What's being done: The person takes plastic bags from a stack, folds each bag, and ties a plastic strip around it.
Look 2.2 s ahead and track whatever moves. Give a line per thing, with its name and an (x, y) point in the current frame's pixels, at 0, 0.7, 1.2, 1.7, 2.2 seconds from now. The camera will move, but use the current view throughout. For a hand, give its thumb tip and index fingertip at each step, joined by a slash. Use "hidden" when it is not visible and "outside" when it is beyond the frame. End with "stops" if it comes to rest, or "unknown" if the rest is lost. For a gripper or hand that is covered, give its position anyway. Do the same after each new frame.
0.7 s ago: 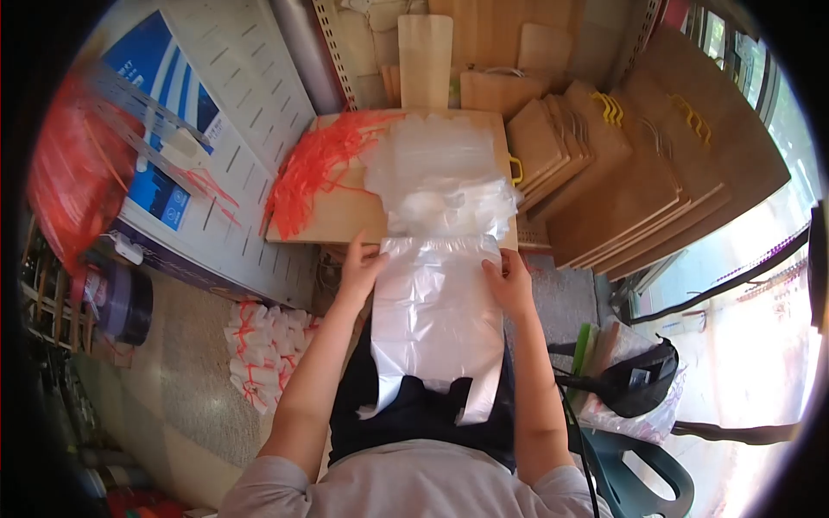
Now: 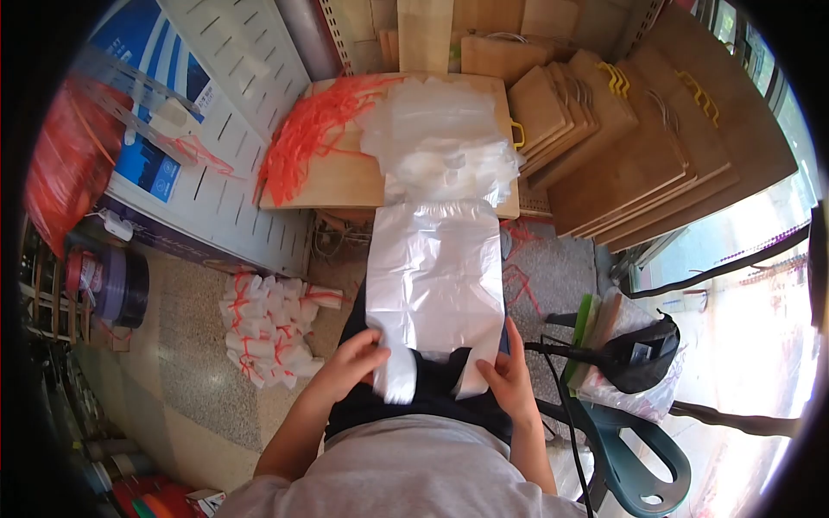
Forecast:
translucent white plastic bag: (435, 282) (432, 274) (433, 273) (431, 273) (430, 257)
left hand: (387, 350)/(393, 344) (384, 348)/(390, 330) (403, 346)/(424, 321) (399, 349)/(419, 320) (395, 294)/(390, 281)
right hand: (481, 361)/(504, 322) (467, 335)/(457, 310) (485, 339)/(467, 317) (478, 336)/(465, 319) (474, 295)/(482, 287)

